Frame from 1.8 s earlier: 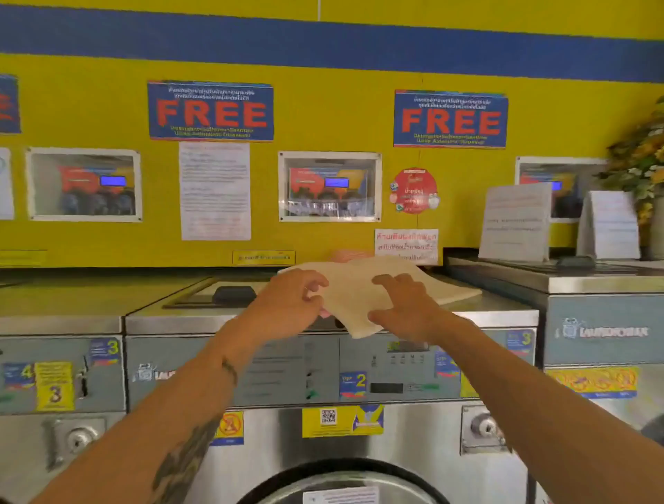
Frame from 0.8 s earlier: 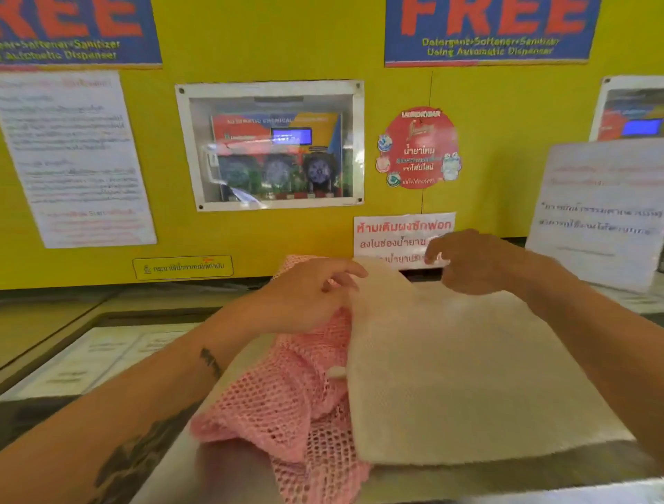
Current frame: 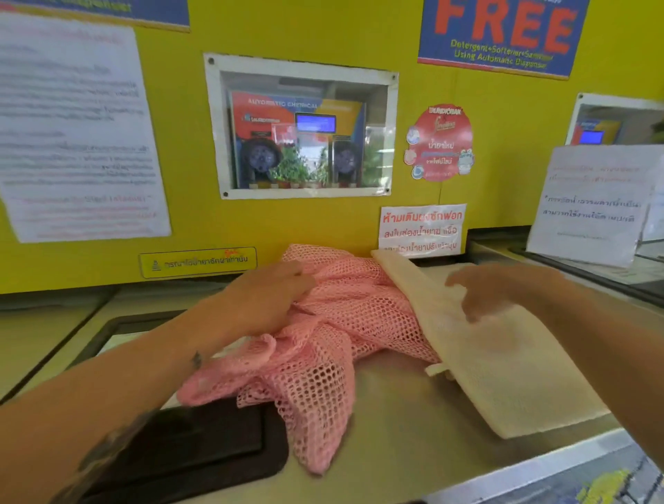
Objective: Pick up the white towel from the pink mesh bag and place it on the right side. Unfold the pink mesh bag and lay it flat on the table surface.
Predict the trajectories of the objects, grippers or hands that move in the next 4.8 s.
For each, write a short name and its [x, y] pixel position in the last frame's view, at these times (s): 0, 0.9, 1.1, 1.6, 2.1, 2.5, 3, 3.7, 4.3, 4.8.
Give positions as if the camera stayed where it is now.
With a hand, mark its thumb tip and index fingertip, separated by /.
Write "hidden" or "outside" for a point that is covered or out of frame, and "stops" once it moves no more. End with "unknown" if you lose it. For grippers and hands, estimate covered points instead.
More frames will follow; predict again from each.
pink mesh laundry bag: [327, 291] [321, 290] [327, 286] [317, 262] [311, 295] [266, 300] [286, 304] [268, 358] [208, 330] [246, 323]
pink mesh laundry bag: [311, 358] [413, 219] [451, 294] [461, 309] [477, 308] [449, 306] stops
left hand: [289, 306]/[306, 297] [347, 306]/[349, 260] [347, 318]/[348, 285] [302, 258]/[301, 233] [290, 320]/[306, 288] [249, 285]/[263, 264] [234, 331]/[252, 313] [276, 333]/[276, 310] [208, 284]/[222, 272] [188, 328]/[191, 333]
right hand: [460, 311]/[440, 280] [454, 186]/[451, 158] [461, 282]/[447, 268] [455, 305]/[431, 300] [405, 287]/[387, 252] [326, 291]/[318, 282] [347, 283]/[342, 267] [342, 284]/[345, 260] [286, 341]/[267, 314] [370, 267]/[361, 252]

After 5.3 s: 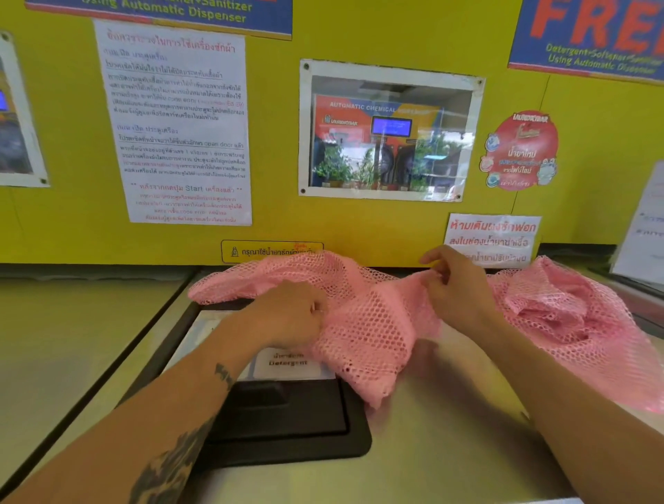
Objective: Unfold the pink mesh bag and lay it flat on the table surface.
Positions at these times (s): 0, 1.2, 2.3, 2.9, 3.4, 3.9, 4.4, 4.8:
pink mesh laundry bag: [342, 312] [355, 304] [339, 296] [316, 319] [329, 354] [310, 359] [303, 354] [303, 350]
left hand: [324, 309]/[324, 318] [317, 269]/[319, 277] [263, 268]/[271, 240] [215, 303]/[220, 317] [288, 335]/[275, 312] [274, 328]/[270, 305] [256, 292]/[268, 266] [250, 283]/[271, 285]
right hand: [435, 275]/[422, 263] [463, 258]/[444, 262] [400, 266]/[421, 274] [390, 347]/[372, 299] [419, 316]/[384, 288] [369, 312]/[360, 293] [348, 336]/[328, 296] [358, 327]/[342, 298]

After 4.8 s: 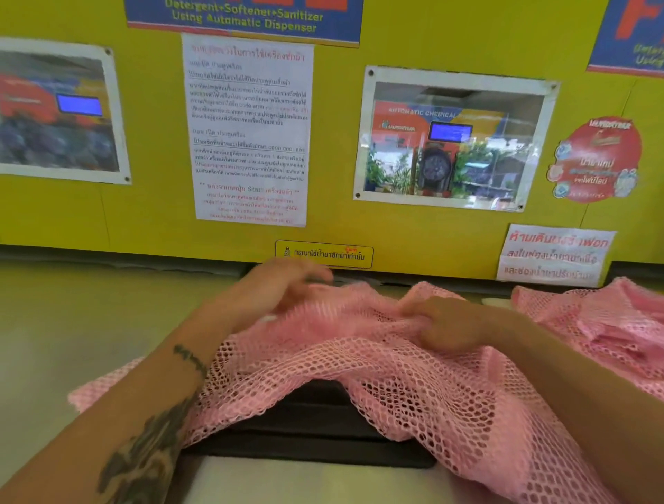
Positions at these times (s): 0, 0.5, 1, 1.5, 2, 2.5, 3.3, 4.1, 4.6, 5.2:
pink mesh laundry bag: [358, 353] [356, 357] [342, 355] [326, 342] [303, 337] [303, 337] [317, 359] [340, 445] [323, 407] [312, 429]
left hand: [311, 283]/[331, 286] [304, 305]/[321, 290] [290, 283]/[297, 289] [306, 321]/[287, 299] [367, 363]/[360, 325] [340, 369]/[344, 323] [358, 417]/[373, 370] [373, 332]/[388, 341] [348, 357]/[338, 321] [304, 328]/[295, 298]
right hand: [413, 336]/[395, 305] [414, 348]/[389, 315] [415, 344]/[396, 307] [408, 333]/[398, 298] [440, 350]/[431, 312] [503, 327]/[474, 328] [465, 449]/[431, 376] [489, 322]/[456, 310] [440, 365]/[429, 326] [399, 334]/[401, 293]

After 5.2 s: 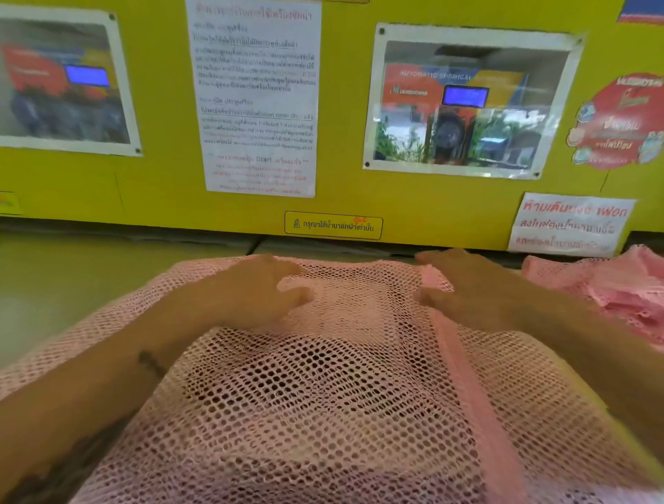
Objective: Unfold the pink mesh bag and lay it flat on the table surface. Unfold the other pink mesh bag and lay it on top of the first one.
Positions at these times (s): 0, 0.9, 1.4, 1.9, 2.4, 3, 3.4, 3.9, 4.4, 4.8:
pink mesh laundry bag: [322, 385] [306, 371] [290, 370] [288, 378] [320, 374] stops
pink mesh laundry bag: [612, 286] [612, 286] [612, 286] [612, 286] [612, 286] [612, 286] [612, 286] outside outside [599, 249]
left hand: [313, 291]/[304, 265] [225, 283]/[215, 270] [221, 252]/[221, 237] [272, 283]/[257, 269] [270, 281]/[251, 266] [326, 315]/[308, 286] [469, 282]/[462, 245] [654, 292]/[636, 261] [562, 218]/[562, 231] [442, 162]/[444, 172]
right hand: [406, 298]/[409, 259] [399, 302]/[407, 278] [389, 308]/[379, 284] [392, 307]/[380, 283] [395, 318]/[387, 288] [437, 340]/[423, 298] [559, 307]/[534, 250] outside/[635, 279] outside/[634, 271] outside

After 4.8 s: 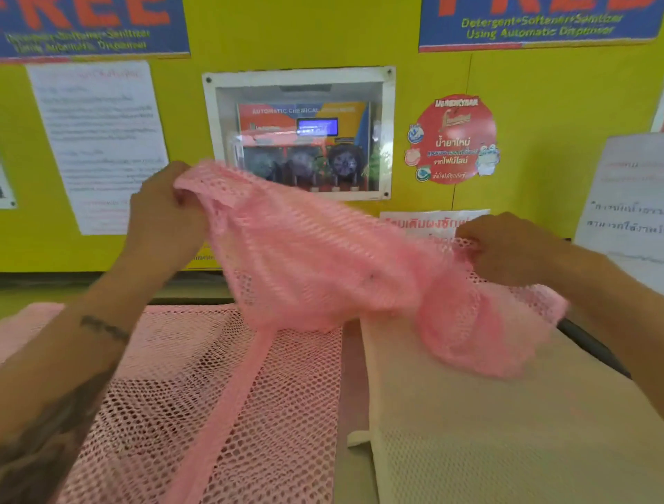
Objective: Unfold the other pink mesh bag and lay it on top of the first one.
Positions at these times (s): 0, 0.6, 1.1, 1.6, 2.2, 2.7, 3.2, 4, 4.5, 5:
pink mesh laundry bag: [368, 270] [365, 338] [398, 333] [337, 341] [350, 392] [342, 399] [331, 384] [310, 392] [240, 367] [60, 425]
left hand: [198, 201]/[207, 210] [241, 242]/[286, 247] [344, 299]/[345, 301] [301, 257]/[295, 253] [360, 283]/[379, 275] [332, 321]/[344, 309] [279, 287]/[274, 267] [208, 367]/[197, 349] [92, 347]/[98, 310] outside
right hand: [473, 262]/[471, 263] [454, 302]/[435, 284] [480, 249]/[441, 239] [448, 298]/[439, 294] [509, 263]/[496, 253] [493, 326]/[462, 329] [463, 278]/[439, 260] [281, 310]/[271, 320] [234, 201]/[231, 201] [105, 232]/[111, 218]

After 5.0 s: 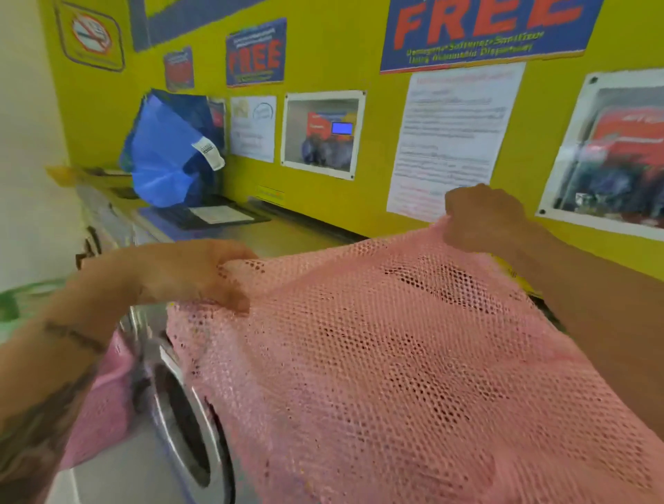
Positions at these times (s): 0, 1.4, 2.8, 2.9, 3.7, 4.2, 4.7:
pink mesh laundry bag: [394, 364] [376, 356] [368, 371] [382, 376] [439, 405] [454, 418] [454, 422]
left hand: [248, 304]/[261, 263] [337, 285]/[359, 267] [349, 270]/[355, 254] [394, 323]/[393, 307] [630, 403]/[599, 373] outside/[641, 464] outside
right hand: [449, 220]/[454, 208] [440, 280]/[449, 286] [373, 282]/[379, 267] [405, 279]/[404, 258] [617, 421]/[589, 377] [634, 405]/[616, 375] outside

